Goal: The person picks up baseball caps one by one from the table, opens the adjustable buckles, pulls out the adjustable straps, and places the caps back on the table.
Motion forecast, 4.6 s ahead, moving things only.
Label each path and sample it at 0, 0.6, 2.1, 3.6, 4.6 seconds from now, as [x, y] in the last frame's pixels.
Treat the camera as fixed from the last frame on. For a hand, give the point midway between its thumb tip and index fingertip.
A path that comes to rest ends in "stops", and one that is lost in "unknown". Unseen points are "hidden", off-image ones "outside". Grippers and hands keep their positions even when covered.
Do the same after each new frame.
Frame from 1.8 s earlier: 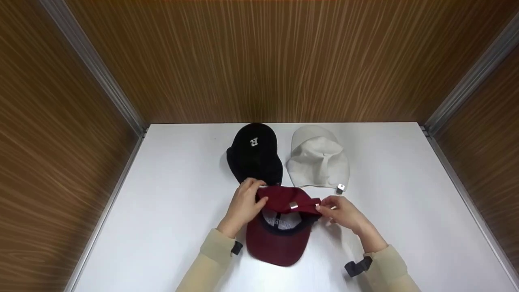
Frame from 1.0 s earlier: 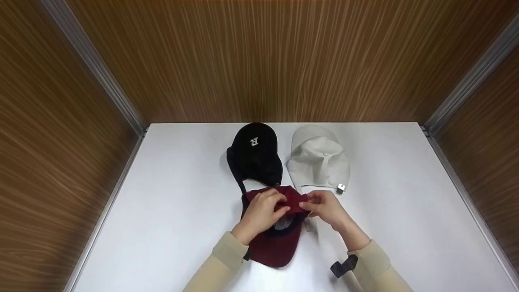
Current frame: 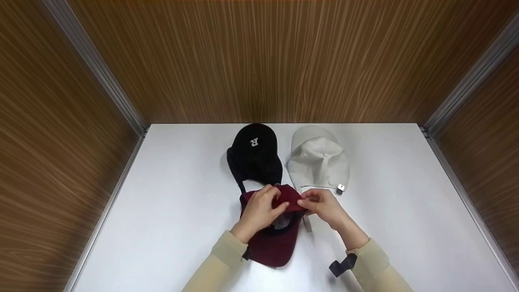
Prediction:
left hand: [287, 199] [281, 195] [280, 187] [280, 195] [269, 187]
right hand: [302, 200] [305, 197] [297, 196] [300, 185] [311, 180]

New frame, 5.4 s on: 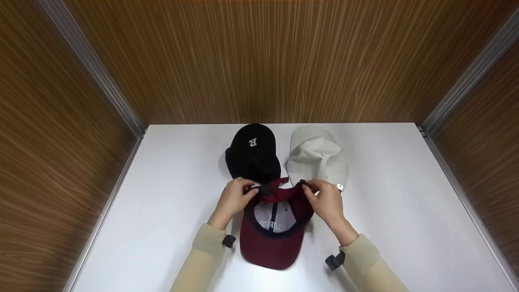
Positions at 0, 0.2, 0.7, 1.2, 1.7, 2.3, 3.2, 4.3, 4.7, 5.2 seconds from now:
maroon baseball cap: [275, 224] [275, 224] [275, 221] [276, 221] [276, 221] [266, 212] [226, 186] [203, 164] [201, 177] [199, 181]
left hand: [261, 185] [263, 185] [256, 179] [255, 178] [259, 180] [243, 178] [192, 170] [180, 177] [173, 181] [169, 189]
right hand: [308, 183] [309, 185] [313, 199] [313, 215] [311, 213] [302, 207] [262, 188] [242, 183] [239, 183] [233, 187]

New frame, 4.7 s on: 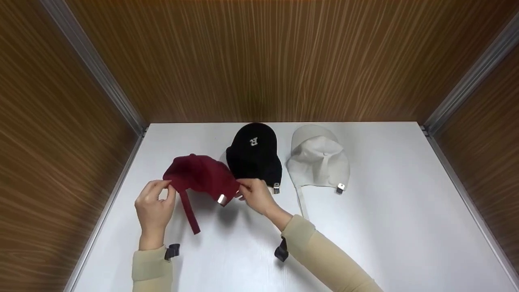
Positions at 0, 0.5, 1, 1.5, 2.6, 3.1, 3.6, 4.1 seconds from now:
maroon baseball cap: [202, 176] [200, 180] [201, 182] [203, 181] [201, 163] [202, 154] stops
left hand: [174, 181] [170, 188] [181, 189] [201, 191] [201, 169] [201, 158] [202, 156] [206, 156]
right hand: [240, 182] [234, 186] [236, 198] [238, 201] [238, 187] [238, 178] [242, 178] [257, 174]

